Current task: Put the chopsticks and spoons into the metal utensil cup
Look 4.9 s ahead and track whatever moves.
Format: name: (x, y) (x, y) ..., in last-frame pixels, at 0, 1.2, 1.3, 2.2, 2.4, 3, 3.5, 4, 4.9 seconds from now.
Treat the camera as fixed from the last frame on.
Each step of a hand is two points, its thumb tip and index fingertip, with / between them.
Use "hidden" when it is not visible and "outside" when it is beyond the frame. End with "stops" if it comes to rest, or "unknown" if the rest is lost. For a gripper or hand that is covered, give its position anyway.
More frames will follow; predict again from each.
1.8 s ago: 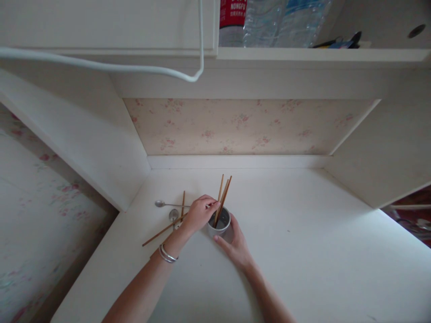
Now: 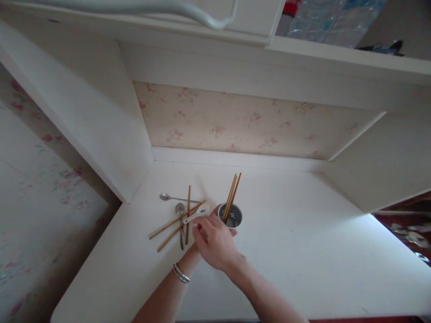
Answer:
wooden chopstick: (176, 220) (193, 219) (232, 201) (232, 201) (232, 201) (231, 201) hidden hidden hidden
wooden chopstick: (178, 229) (178, 229) (178, 229) (178, 229) (178, 229) (178, 229) (178, 229) (194, 221) (216, 197)
right hand: (196, 228)/(193, 226) (195, 232)/(184, 233) (232, 217)/(235, 201) (236, 201)/(232, 199) (235, 198)/(229, 199) (234, 200)/(228, 202) (235, 224)/(238, 201) (227, 234)/(233, 210) (228, 235)/(233, 210)

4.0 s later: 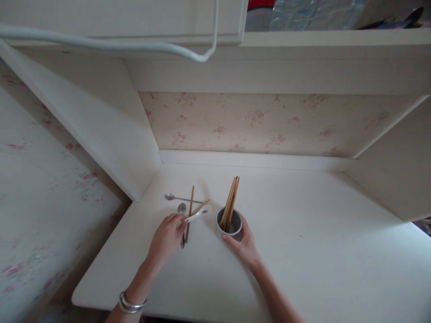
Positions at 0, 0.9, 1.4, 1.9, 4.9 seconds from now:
wooden chopstick: (187, 220) (197, 196) (224, 187) (226, 201) hidden
wooden chopstick: (190, 214) (190, 214) (190, 214) (190, 214) (200, 237)
left hand: (187, 222)/(189, 220) (197, 200)/(199, 194) (225, 199)/(226, 197) (225, 210)/(225, 203) unknown
right hand: (223, 234)/(232, 211) (224, 235)/(232, 211) (224, 234)/(232, 210) (225, 234)/(232, 210) (203, 252)/(194, 255)

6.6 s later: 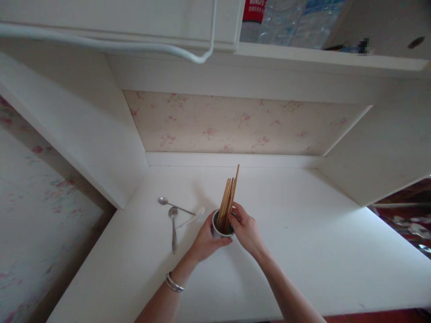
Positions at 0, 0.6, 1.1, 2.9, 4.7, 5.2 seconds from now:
wooden chopstick: (234, 194) (232, 204) hidden hidden hidden hidden
short metal spoon: (174, 228) (174, 228) (174, 228) hidden (215, 216) (217, 216)
long thin metal spoon: (176, 206) (176, 206) (176, 206) (176, 206) (169, 203) (153, 204)
right hand: (230, 215)/(228, 203) (231, 202)/(230, 204) (221, 233)/(230, 206) (217, 239)/(225, 214) (172, 207)/(173, 202) (158, 206)/(158, 205)

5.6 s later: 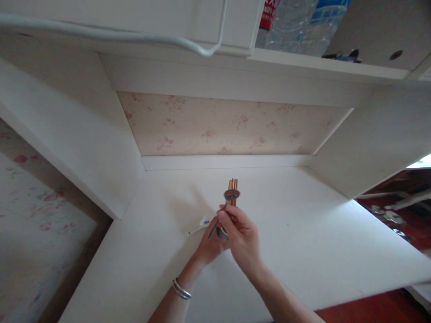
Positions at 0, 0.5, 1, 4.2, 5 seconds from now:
metal utensil cup: (231, 227) (233, 228) (233, 228) (241, 230) (290, 195)
short metal spoon: (224, 220) (225, 221) (226, 220) (236, 219) (290, 181)
long thin metal spoon: (222, 214) (248, 210) (244, 214) (248, 208) (305, 179)
white ceramic spoon: (200, 226) (200, 226) (200, 226) (244, 230) (297, 192)
right hand: (222, 214)/(218, 211) (246, 211)/(242, 210) (244, 213)/(239, 213) (232, 242)/(236, 217) (284, 194)/(291, 188)

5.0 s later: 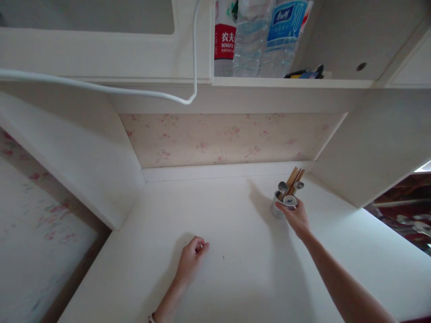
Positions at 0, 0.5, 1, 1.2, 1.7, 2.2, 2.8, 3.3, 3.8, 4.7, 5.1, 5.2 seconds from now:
left hand: (208, 243)/(206, 249) (207, 244)/(205, 249) (207, 244)/(206, 249) (209, 243)/(204, 252) (215, 242)/(207, 255) (213, 249)/(209, 259) stops
right hand: (278, 203)/(287, 197) (275, 210)/(286, 203) (278, 216)/(296, 205) (287, 222)/(304, 214) (221, 243)/(229, 259) (216, 249)/(220, 264) stops

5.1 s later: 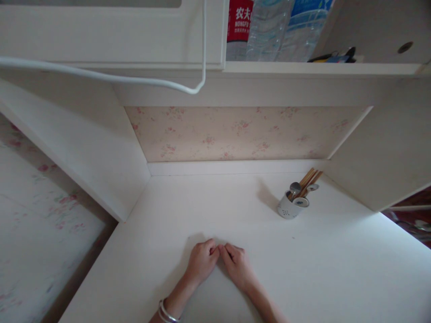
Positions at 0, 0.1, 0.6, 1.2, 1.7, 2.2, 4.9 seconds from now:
metal utensil cup: (290, 207) (290, 207) (290, 207) (290, 207) (290, 207) hidden (234, 277)
left hand: (217, 247)/(213, 258) (217, 247)/(213, 258) (217, 247)/(213, 257) (217, 248)/(213, 258) (221, 245)/(212, 256) (218, 242)/(210, 251) (175, 183)/(172, 182)
right hand: (220, 247)/(224, 262) (220, 247)/(224, 262) (220, 247)/(224, 261) (219, 247)/(223, 262) (280, 213)/(300, 216) unknown

